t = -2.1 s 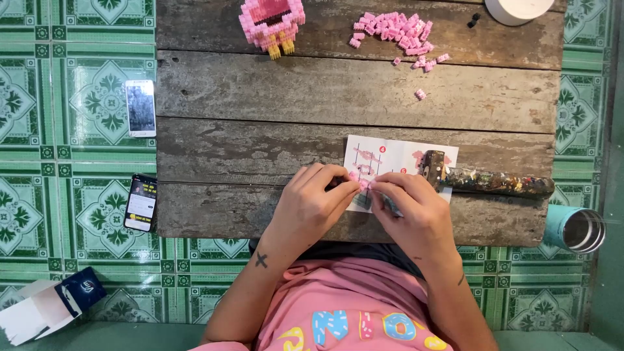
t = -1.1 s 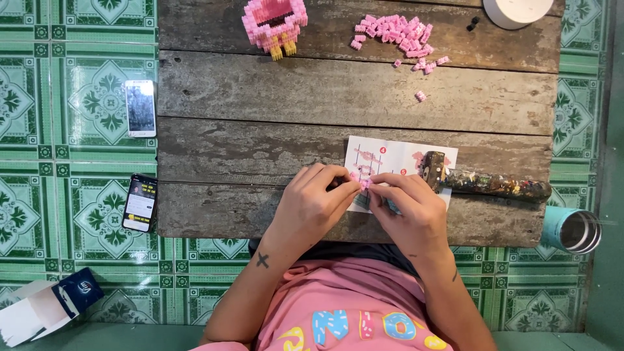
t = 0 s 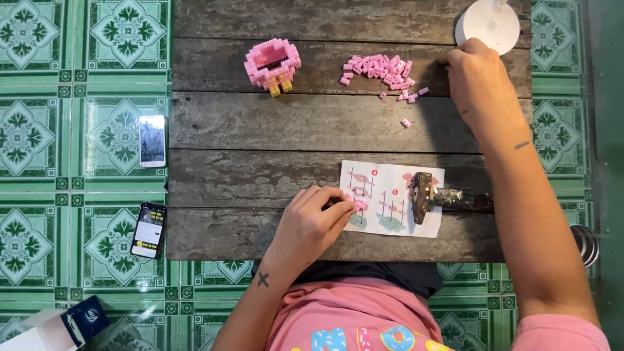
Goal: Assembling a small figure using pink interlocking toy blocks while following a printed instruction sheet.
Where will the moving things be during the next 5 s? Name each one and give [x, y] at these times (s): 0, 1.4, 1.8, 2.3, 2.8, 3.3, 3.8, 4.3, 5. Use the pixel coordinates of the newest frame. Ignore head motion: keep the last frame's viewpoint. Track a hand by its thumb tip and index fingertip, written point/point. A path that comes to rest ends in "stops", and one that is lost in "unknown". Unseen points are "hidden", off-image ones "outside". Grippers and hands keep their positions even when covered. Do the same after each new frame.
tiny black block: hidden [366, 205] [367, 204] [366, 203] [366, 205] [354, 218] hidden hidden hidden
tiny black block: [435, 119] [435, 119] [435, 119] [435, 119] [435, 119] [437, 119] [413, 150] hidden hidden
right hand: [454, 66]/[445, 59] [373, 208]/[370, 208] [373, 205]/[372, 208] [374, 206]/[370, 207] [412, 172]/[409, 172] [445, 123]/[440, 116] [417, 153]/[416, 150] [371, 205]/[370, 205] [374, 210]/[371, 211]

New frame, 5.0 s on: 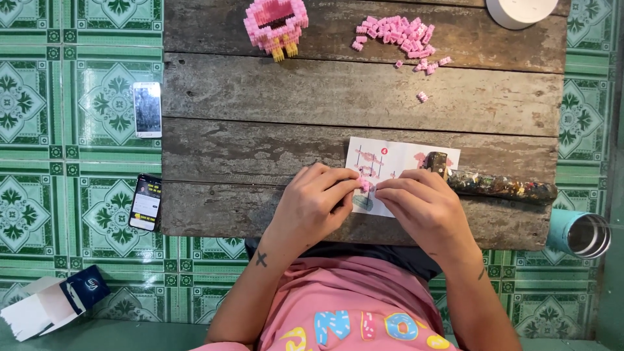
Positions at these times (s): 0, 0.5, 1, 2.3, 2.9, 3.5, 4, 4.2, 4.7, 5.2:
small pink block: [422, 97] [422, 97] [422, 97] [422, 97] [422, 97] [369, 176] [365, 176] [366, 174] [365, 174] hidden
left hand: [350, 189]/[359, 185] [350, 188]/[358, 186] [350, 188]/[359, 186] [349, 189]/[358, 185] [354, 195]/[357, 188] [356, 208]/[356, 191] [355, 202]/[359, 190] stops
right hand: [383, 191]/[379, 193] [376, 188]/[372, 188] [376, 190]/[370, 189] [378, 193]/[373, 192] [432, 105]/[425, 91] [376, 180]/[376, 180] [372, 180]/[370, 180] [374, 178]/[371, 180] [375, 179]/[371, 182] [397, 129]/[400, 128]

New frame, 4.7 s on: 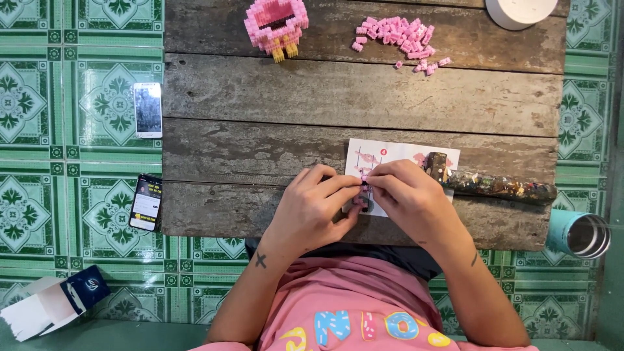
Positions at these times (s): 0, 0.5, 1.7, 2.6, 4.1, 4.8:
tiny black block: [365, 182] [365, 183] hidden hidden hidden [355, 202]
small pink block: [357, 46] [357, 46] [374, 175] [369, 180] hidden hidden
left hand: [357, 202]/[359, 192] [357, 200]/[356, 193] [358, 203]/[359, 190] [359, 205]/[361, 188] [367, 207]/[359, 192] [369, 211]/[362, 190]
right hand: [375, 179]/[372, 182] [398, 129]/[400, 129] [384, 178]/[385, 179] [376, 183]/[377, 186] [386, 178]/[388, 178] [438, 72]/[434, 63]

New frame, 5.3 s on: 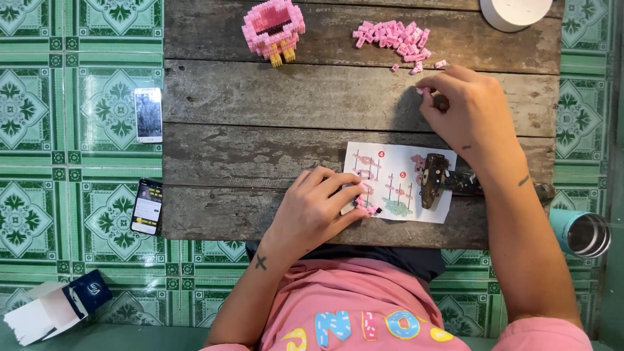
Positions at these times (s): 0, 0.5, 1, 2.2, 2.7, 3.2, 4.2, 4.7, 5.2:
small pink block: [422, 90] [428, 84] [386, 183] [363, 186] [364, 184] [360, 184] hidden hidden hidden
pile of loose pink blocks: [396, 37] [396, 37] [396, 37] [396, 37] [396, 37] [396, 37] [377, 64] [384, 65] [384, 65]
right hand: [427, 92]/[419, 88] [422, 85]/[425, 80] [386, 183]/[396, 183] [371, 187]/[368, 185] [371, 189]/[369, 187] [372, 190]/[364, 189] [391, 72]/[388, 67] [527, 348]/[481, 342] [524, 346]/[515, 346]

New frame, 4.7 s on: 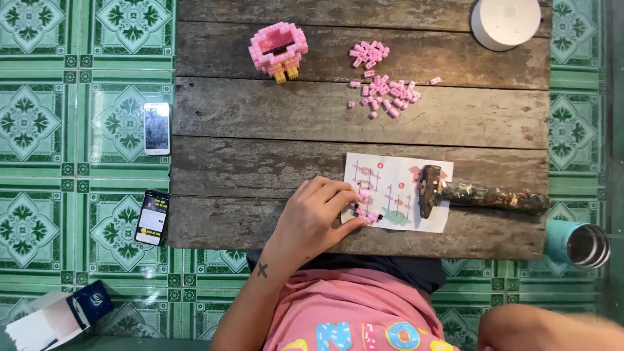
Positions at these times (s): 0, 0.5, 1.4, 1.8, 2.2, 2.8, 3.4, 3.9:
small pink block: [372, 115] [372, 115] [372, 115] [372, 115] [372, 115] [372, 115] [379, 138] [371, 196]
right hand: outside/[478, 348] outside/[510, 350] [391, 202]/[386, 200] [374, 198]/[369, 199] [374, 198]/[372, 201] [379, 178]/[378, 173] [381, 143]/[379, 139] [378, 201]/[377, 198]

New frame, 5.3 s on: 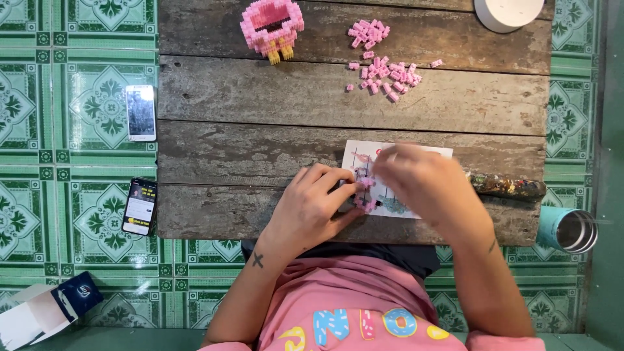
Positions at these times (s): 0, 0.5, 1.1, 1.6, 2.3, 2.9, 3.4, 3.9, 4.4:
small pink block: [393, 97] [393, 107] [386, 183] [371, 182] [370, 181] [368, 182] hidden hidden hidden
small pink block: [373, 89] [373, 89] [373, 89] [373, 89] [373, 89] [373, 89] [373, 89] [372, 98] [383, 182]
right hand: [382, 172]/[379, 171] [396, 111]/[401, 103] [393, 191]/[387, 190] [378, 187]/[373, 187] [376, 187]/[372, 187] [376, 186]/[373, 187] [381, 169]/[383, 170] [375, 95]/[391, 101] [388, 182]/[387, 184]

